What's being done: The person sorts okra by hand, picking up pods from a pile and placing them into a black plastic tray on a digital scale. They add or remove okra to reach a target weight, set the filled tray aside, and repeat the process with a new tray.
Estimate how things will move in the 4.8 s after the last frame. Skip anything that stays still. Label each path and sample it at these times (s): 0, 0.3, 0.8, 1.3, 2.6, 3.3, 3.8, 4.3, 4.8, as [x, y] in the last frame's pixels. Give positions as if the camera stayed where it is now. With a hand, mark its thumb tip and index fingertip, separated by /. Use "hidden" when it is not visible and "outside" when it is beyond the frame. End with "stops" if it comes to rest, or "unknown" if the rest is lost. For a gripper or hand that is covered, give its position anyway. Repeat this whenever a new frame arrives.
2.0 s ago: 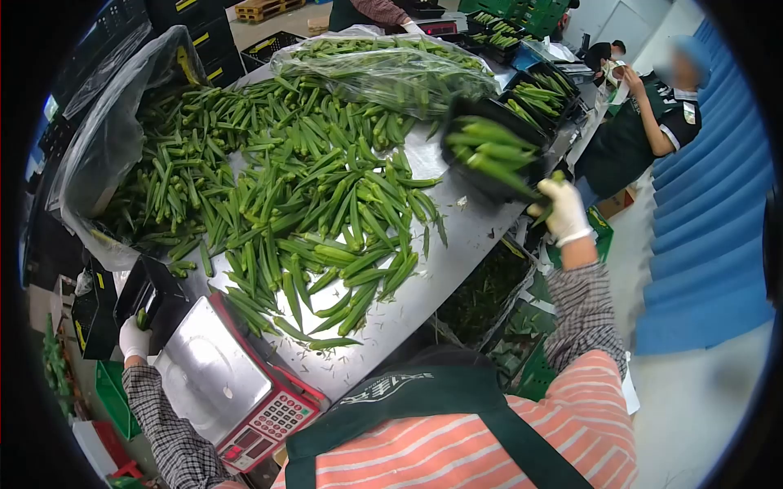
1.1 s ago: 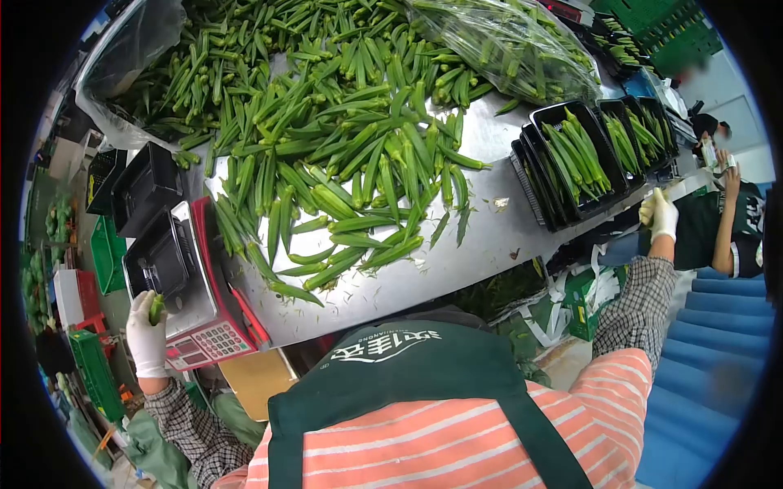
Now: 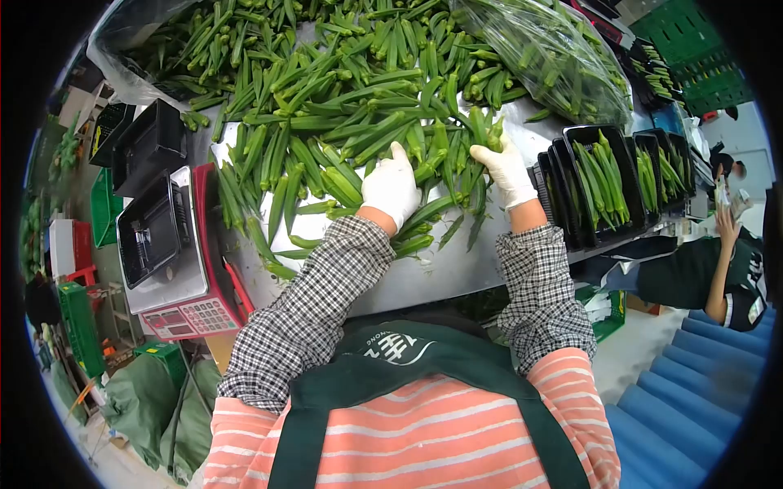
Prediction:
bunch of okra pods: [398, 153] [307, 146] [352, 183] [338, 198] [85, 259] [105, 221] [115, 229] [155, 212] [148, 218]
bunch of okra pods: [487, 130] [439, 147] [408, 151] [396, 144] [157, 180] [157, 242] [158, 247] stops
long okra pod: hidden hidden hidden hidden hidden hidden [100, 242] [508, 328] hidden
left hand: [414, 190]/[391, 145] [316, 168]/[308, 148] [340, 186]/[366, 171] [332, 210]/[360, 180] [68, 291]/[73, 246] [74, 252]/[85, 211] [84, 259]/[92, 220] [137, 233]/[128, 200] [297, 270]/[307, 247]
right hand: [471, 149]/[474, 134] [437, 164]/[453, 141] [419, 177]/[435, 156] [421, 177]/[448, 147] [132, 233]/[124, 202] [111, 258]/[118, 247] [114, 261]/[125, 258] [510, 355]/[509, 351] [361, 246]/[338, 214]

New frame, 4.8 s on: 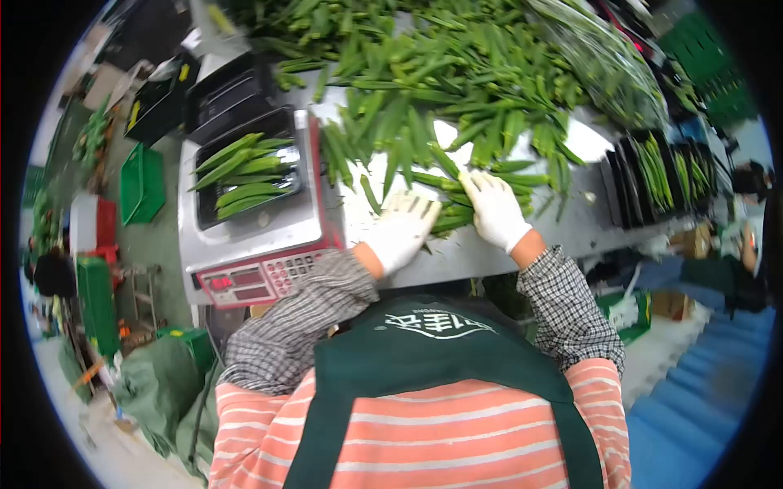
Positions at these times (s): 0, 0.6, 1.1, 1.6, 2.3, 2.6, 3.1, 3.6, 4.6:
bunch of okra pods: [443, 218] [385, 172] [216, 262] [142, 306] [153, 226] [195, 196] [218, 187] [217, 174] [188, 161]
bunch of okra pods: [471, 189] [469, 135] [199, 181] [192, 179] [203, 171] hidden hidden hidden hidden
left hand: [419, 226]/[433, 203] [393, 200]/[389, 178] [230, 280]/[233, 256] [148, 309]/[142, 293] [153, 242]/[165, 215] [188, 205]/[213, 182] [225, 195]/[236, 182] [224, 201]/[226, 181] [199, 183]/[185, 170]
right hand: [482, 207]/[466, 175] [470, 134]/[454, 118] [234, 188]/[205, 158] [212, 163]/[208, 150] [211, 163]/[209, 140] [194, 158]/[201, 164] [219, 170]/[230, 161] [314, 204]/[312, 208] [419, 202]/[419, 203]

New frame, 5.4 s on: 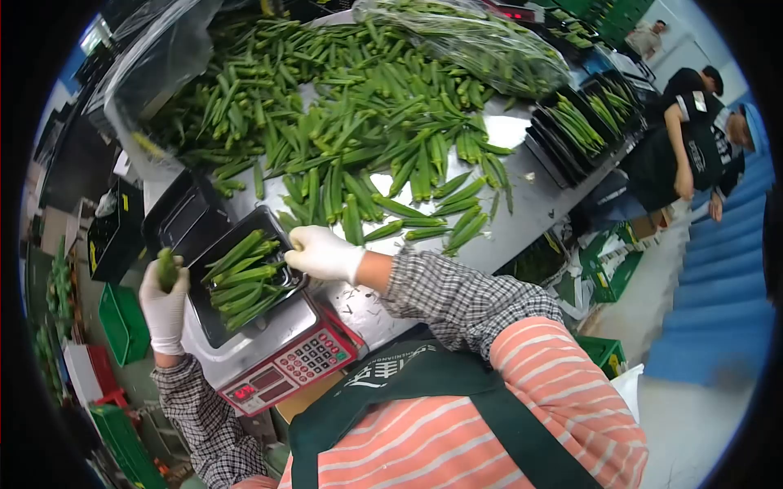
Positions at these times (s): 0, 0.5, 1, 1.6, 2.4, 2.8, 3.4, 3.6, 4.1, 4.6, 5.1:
black plastic tray: [246, 276] [538, 201] [534, 178] stops
black plastic tray: hidden [185, 210] [182, 211] [148, 221] [215, 318] stops
bunch of okra pods: [166, 269] [174, 242] [181, 235] [141, 278] [417, 143] hidden hidden hidden hidden [370, 163] [357, 190]
bunch of okra pods: hidden hidden hidden [474, 146] [466, 158] [454, 160] [446, 147] [445, 152] [439, 154] [460, 139] [419, 126]
left hand: [181, 268]/[173, 255] [179, 250]/[173, 239] [176, 240]/[175, 234] [153, 275]/[145, 271] [433, 148]/[407, 141] [432, 158]/[408, 130] [423, 168]/[411, 153] [426, 173]/[406, 154] [424, 178]/[405, 156] [391, 160]/[377, 154] [326, 170]/[332, 149]
right hand: [290, 257]/[300, 255] [557, 236]/[560, 246] [548, 235]/[542, 239] [498, 136]/[497, 133] [456, 147]/[466, 105] [445, 149]/[464, 103] [445, 149]/[466, 108] [447, 153]/[472, 107] [452, 148]/[467, 108] [448, 134]/[443, 118] [435, 117]/[395, 109]

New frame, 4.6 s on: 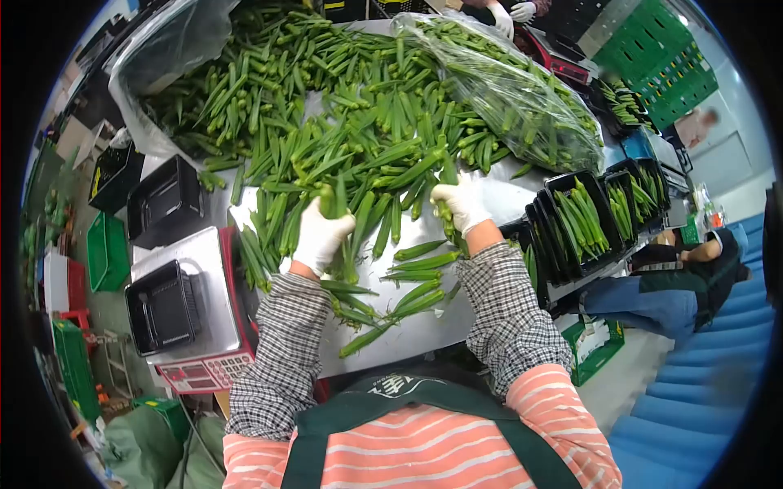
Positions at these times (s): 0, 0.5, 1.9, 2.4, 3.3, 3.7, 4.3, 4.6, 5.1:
bunch of okra pods: [335, 208] [300, 244] [87, 288] [145, 295] [152, 296] [152, 296] [152, 296] hidden hidden
bunch of okra pods: [448, 202] [385, 191] [163, 329] [163, 329] [163, 329] [163, 329] [163, 329] hidden hidden
okra pod: hidden hidden hidden hidden [321, 262] [282, 242] [189, 280] [193, 283] [163, 313]
left hand: [351, 216]/[342, 203] [265, 224]/[281, 199] [67, 299]/[62, 281] [142, 314]/[128, 291] [245, 396]/[234, 384] [202, 399]/[194, 392] [96, 328]/[92, 320] [115, 255]/[114, 249] [126, 229]/[124, 217]
right hand: [433, 195]/[436, 173] [396, 191]/[362, 166] [108, 337]/[112, 313] [164, 302]/[157, 271] [324, 272]/[326, 261] [279, 260]/[281, 250] [187, 302]/[198, 297] [185, 303]/[202, 295] [168, 304]/[166, 299]

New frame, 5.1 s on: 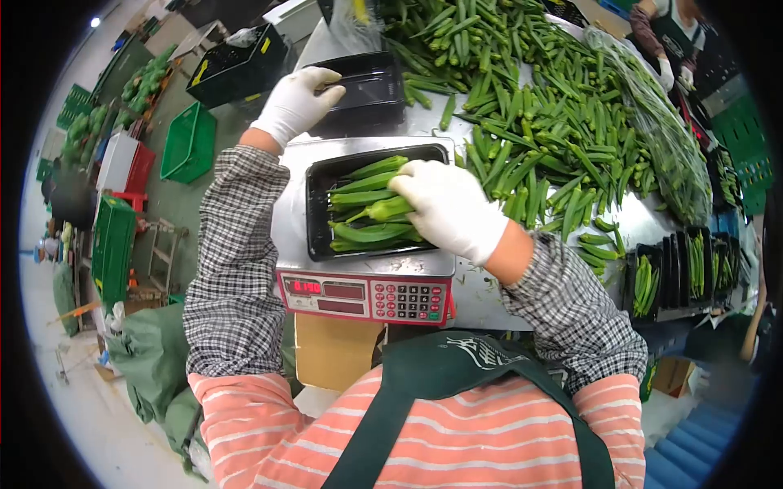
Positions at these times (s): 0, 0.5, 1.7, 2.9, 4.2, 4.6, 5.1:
black plastic tray: [378, 202] [378, 202] [663, 288] [657, 278] stops
black plastic tray: [351, 92] [350, 92] [320, 180] [318, 191] stops
okra pod: hidden [559, 169] [663, 330] [628, 266] hidden hidden hidden
bunch of okra pods: hidden hidden hidden [558, 275] [541, 194] [521, 208] [526, 216]
bunch of okra pods: hidden hidden hidden [603, 255] [586, 256] [589, 239] [584, 235]
left hand: [340, 90]/[334, 77] [322, 106]/[320, 96] [304, 241]/[302, 220] [548, 269]/[556, 258] [544, 222]/[530, 206] [513, 226]/[497, 204] [537, 233]/[537, 209]
right hand: [409, 198]/[404, 192] [544, 178]/[548, 162] [655, 318]/[654, 317] [618, 268]/[624, 258] [590, 262]/[596, 250] [598, 247]/[600, 222] [594, 245]/[595, 226]

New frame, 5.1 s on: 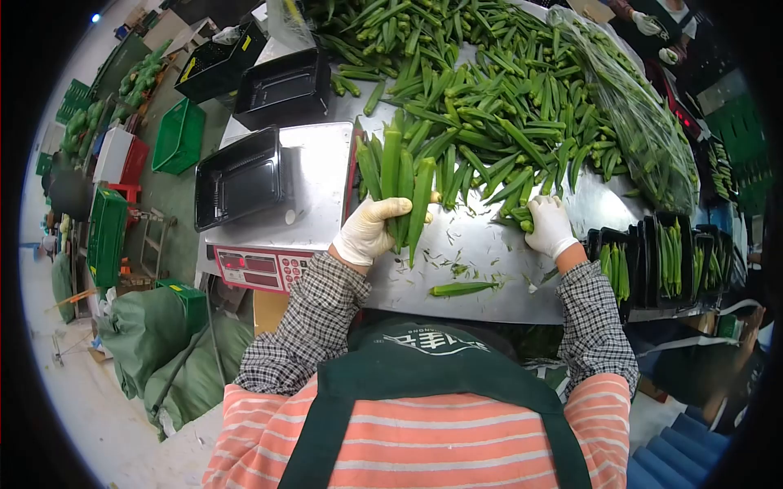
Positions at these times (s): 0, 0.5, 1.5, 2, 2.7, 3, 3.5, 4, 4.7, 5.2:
black plastic tray: [239, 178] [242, 179] [220, 191] [226, 190] [226, 190] [226, 190] [226, 190] [259, 187] [621, 279] [621, 276]
black plastic tray: [281, 88] [281, 88] [281, 88] [281, 88] [281, 88] [281, 88] [281, 88] [281, 88] [289, 78] [249, 165]
bunch of okra pods: [401, 189] [233, 162] [188, 202] [188, 202] hidden hidden hidden hidden hidden hidden
bunch of okra pods: [520, 218] [507, 220] [224, 194] [226, 195] hidden hidden hidden hidden hidden hidden
okra pod: hidden hidden hidden [208, 213] [185, 192] [200, 168] hidden hidden hidden hidden
left hand: [406, 205]/[421, 182] [213, 180]/[216, 153] [168, 183]/[194, 156] [186, 211]/[181, 189] [172, 214]/[169, 202] [190, 177]/[186, 167] [223, 176]/[223, 161] [223, 109]/[227, 96] [286, 102]/[289, 88] [245, 199]/[249, 183]
right hand: [531, 229]/[533, 207] [518, 233]/[516, 208] [207, 193]/[199, 161] [280, 156]/[289, 142] [254, 188]/[258, 179] [218, 168]/[199, 145] [432, 147]/[441, 127] [304, 191]/[310, 200] [615, 323]/[601, 329] [565, 237]/[570, 225]

